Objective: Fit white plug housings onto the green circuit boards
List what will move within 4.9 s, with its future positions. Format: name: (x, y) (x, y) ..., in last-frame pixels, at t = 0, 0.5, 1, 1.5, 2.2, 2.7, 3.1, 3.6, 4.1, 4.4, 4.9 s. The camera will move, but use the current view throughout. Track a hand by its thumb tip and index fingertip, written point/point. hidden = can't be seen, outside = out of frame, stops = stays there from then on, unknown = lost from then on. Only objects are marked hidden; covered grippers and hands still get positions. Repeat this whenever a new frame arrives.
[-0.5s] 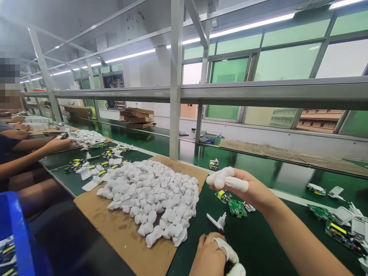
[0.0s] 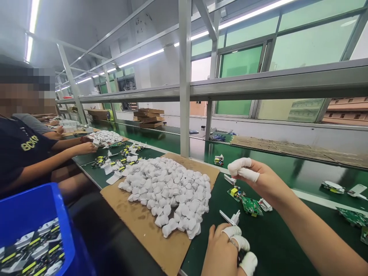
green circuit board with yellow transformer and white plug: (237, 236) (239, 250) (152, 216) (171, 214) (171, 214) (171, 216) (171, 219) (170, 221) (169, 224) (173, 225) (172, 226)
soft white putty lump: hidden hidden hidden hidden (199, 176) (180, 208) (179, 212) (175, 219) (174, 222) (179, 222) (179, 224)
left hand: (243, 262)/(254, 250) (257, 266)/(240, 231) (135, 216)/(141, 203) (170, 212)/(164, 198) (170, 210)/(166, 198) (173, 210)/(170, 198) (177, 212)/(167, 196) (173, 214)/(170, 202) (167, 216)/(171, 209) (180, 219)/(177, 207) (176, 226)/(176, 212)
right hand: (235, 172)/(232, 170) (226, 187)/(217, 186) (200, 197)/(191, 193) (197, 198)/(194, 192) (199, 187)/(193, 185) (177, 217)/(173, 212) (179, 235)/(168, 197) (180, 231)/(172, 211) (180, 236)/(171, 218) (183, 237)/(175, 218) (184, 245)/(171, 217)

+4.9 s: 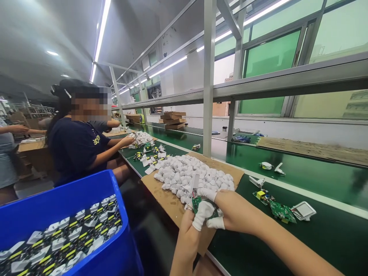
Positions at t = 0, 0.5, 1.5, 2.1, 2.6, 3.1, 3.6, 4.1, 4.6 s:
green circuit board with yellow transformer and white plug: (202, 206) (199, 210) (206, 210) (208, 212) (206, 215) (205, 216) (205, 218) stops
soft white putty lump: (206, 208) (202, 211) (207, 209) (208, 211) (206, 214) (205, 215) (205, 217) stops
left hand: (204, 208)/(204, 198) (207, 204)/(202, 196) (199, 201)/(204, 196) (206, 214)/(211, 204) (201, 213)/(208, 208) (205, 210)/(206, 203) (214, 209)/(209, 202) (216, 217)/(213, 205) (213, 217)/(213, 208)
right hand: (210, 226)/(199, 201) (205, 223)/(204, 212) (211, 225)/(214, 212) (211, 230)/(214, 213) (211, 234)/(213, 216) (211, 235)/(214, 218) (210, 235)/(213, 219) (211, 238)/(216, 219) (211, 239)/(217, 220)

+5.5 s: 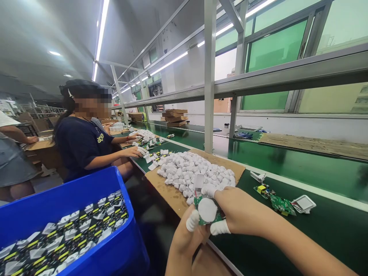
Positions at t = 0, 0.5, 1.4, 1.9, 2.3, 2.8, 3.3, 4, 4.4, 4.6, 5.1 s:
green circuit board with yellow transformer and white plug: (208, 210) (210, 208) (207, 211) (199, 209) (183, 218) (192, 225) (199, 199) (223, 191) (213, 188) (212, 189) (233, 201)
soft white putty lump: (208, 209) (210, 207) (205, 209) (197, 207) (184, 217) (191, 225) (199, 198) (223, 190) (214, 185) (216, 188) hidden
left hand: (198, 209)/(210, 203) (203, 198)/(210, 200) (214, 200)/(207, 189) (208, 200)/(201, 187) (186, 202)/(190, 196) (202, 225)/(203, 213) (205, 193)/(203, 187) (214, 181)/(214, 171) (205, 195)/(198, 174) (212, 191)/(204, 178) (247, 203)/(232, 192)
right hand: (212, 231)/(217, 209) (218, 226)/(216, 206) (212, 226)/(215, 213) (207, 223)/(203, 212) (191, 238)/(195, 225) (193, 253)/(193, 226) (214, 225)/(211, 204) (240, 203)/(238, 193) (257, 183)/(250, 174) (236, 180)/(233, 177) (229, 182)/(229, 180)

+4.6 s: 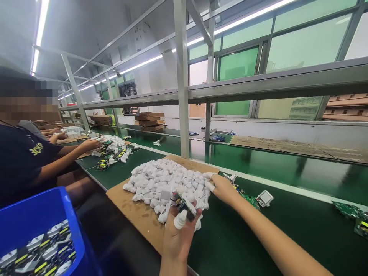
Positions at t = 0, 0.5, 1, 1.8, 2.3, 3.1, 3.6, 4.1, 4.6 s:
green circuit board with yellow transformer and white plug: (185, 205) (208, 212) (207, 207) (214, 213) (200, 208) (196, 205) (194, 208) (196, 210) (196, 211)
left hand: (183, 208)/(176, 193) (220, 213)/(207, 202) (209, 204)/(205, 199) (222, 219)/(219, 205) (204, 207)/(190, 192) (184, 203)/(180, 193) (184, 201)/(181, 193) (187, 207)/(186, 198) (190, 210)/(190, 202)
right hand: (212, 187)/(209, 184) (205, 190)/(205, 187) (201, 175)/(204, 180) (197, 185)/(197, 179) (203, 184)/(200, 179) unknown

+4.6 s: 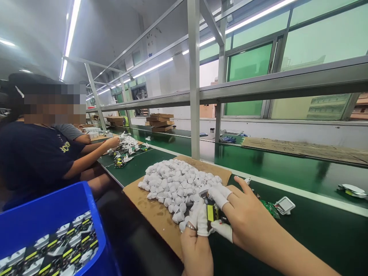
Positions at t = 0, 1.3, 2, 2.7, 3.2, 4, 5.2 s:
green circuit board with yellow transformer and white plug: (212, 212) (210, 218) (210, 216) (211, 214) (212, 211) (211, 210) (216, 223)
soft white putty lump: hidden hidden hidden (205, 214) (205, 210) (202, 210) (207, 223)
left hand: (206, 210)/(205, 203) (203, 205)/(200, 199) (198, 210)/(199, 204) (197, 217)/(197, 206) (199, 206)/(201, 200) (199, 201)/(196, 190) (220, 241)/(217, 218)
right hand: (216, 216)/(217, 208) (212, 220)/(202, 199) (212, 220)/(206, 196) (213, 218)/(207, 195) (224, 213)/(209, 193) (209, 215)/(205, 190) (219, 237)/(222, 218)

